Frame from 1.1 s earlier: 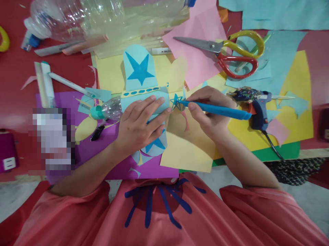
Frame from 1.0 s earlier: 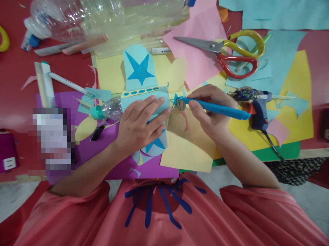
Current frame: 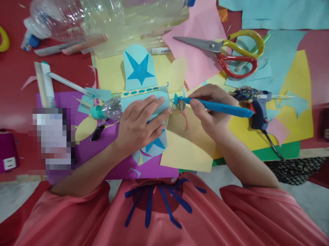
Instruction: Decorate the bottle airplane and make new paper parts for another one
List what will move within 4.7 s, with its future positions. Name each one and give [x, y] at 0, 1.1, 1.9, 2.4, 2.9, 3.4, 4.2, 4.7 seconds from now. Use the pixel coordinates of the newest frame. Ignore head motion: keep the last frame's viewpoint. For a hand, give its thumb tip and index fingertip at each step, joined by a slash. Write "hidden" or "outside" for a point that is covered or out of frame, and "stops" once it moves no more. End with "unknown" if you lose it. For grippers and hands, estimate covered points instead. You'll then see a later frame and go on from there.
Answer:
blue marker pen: [217, 107] [218, 107] [218, 106] [220, 106] [205, 111] stops
right hand: [189, 100]/[187, 103] [190, 99]/[188, 104] [190, 98]/[188, 104] [192, 98]/[189, 104] [180, 107]/[177, 106] [182, 105]/[179, 108] [182, 105]/[180, 106] [182, 105]/[181, 106]

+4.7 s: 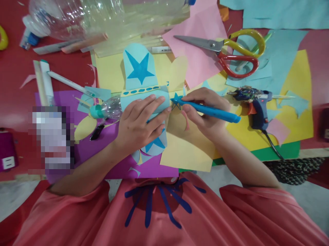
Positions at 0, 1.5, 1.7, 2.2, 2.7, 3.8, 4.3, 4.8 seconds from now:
left hand: [162, 124]/[173, 112] [160, 121]/[168, 107] stops

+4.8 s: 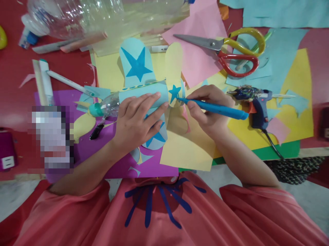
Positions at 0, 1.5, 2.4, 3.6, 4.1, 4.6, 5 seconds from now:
blue marker pen: [214, 108] [220, 108] [203, 92] [272, 29] [278, 14] [197, 99] [179, 101]
bottle airplane with star-decorated paper wings: [140, 98] [140, 98] [144, 97] outside outside outside outside
left hand: [160, 120]/[168, 106] [160, 120]/[169, 106] [162, 127]/[167, 118] [160, 132]/[165, 114] [156, 121]/[159, 119] [71, 86]/[80, 80] [95, 104]/[95, 91]
right hand: [186, 100]/[184, 103] [192, 99]/[189, 102] [182, 104]/[184, 79] [229, 42]/[276, 14] [233, 29]/outside [186, 91]/[186, 98] [179, 102]/[170, 100]

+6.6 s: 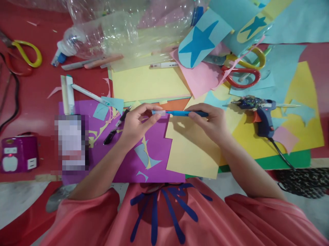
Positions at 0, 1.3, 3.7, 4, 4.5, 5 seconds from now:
blue marker pen: [184, 113] [89, 99] stops
large pale yellow paper sheet: [147, 82] [147, 82] [161, 75] [164, 109] [172, 116] [175, 113]
clear marker cap: [159, 113] hidden hidden [95, 119] stops
left hand: [162, 114]/[160, 112] [128, 113]/[129, 99] unknown
right hand: [188, 114]/[185, 115] [175, 112]/[167, 104] [223, 97]/[212, 96] [226, 136]/[217, 133] [195, 160]/[190, 141] [195, 155]/[195, 133]

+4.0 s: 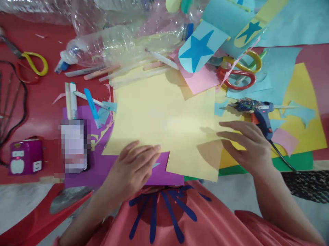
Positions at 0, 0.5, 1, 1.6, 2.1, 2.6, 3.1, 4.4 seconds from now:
large pale yellow paper sheet: [162, 113] [170, 119] [173, 116] [169, 114] [169, 115] [166, 110] [165, 106] [160, 106]
left hand: [150, 162]/[164, 155] [135, 138]/[137, 123] [128, 136]/[127, 118] [159, 156]/[162, 139] [147, 156]/[156, 154] [145, 138]/[151, 133] [172, 140]/[169, 121] [167, 133]/[168, 115]
right hand: [223, 138]/[214, 136] [194, 162]/[187, 143] [193, 157]/[192, 135] [187, 154]/[185, 137] [185, 157]/[179, 150] [189, 148]/[174, 142] [174, 136]/[169, 125] [177, 124]/[172, 119]

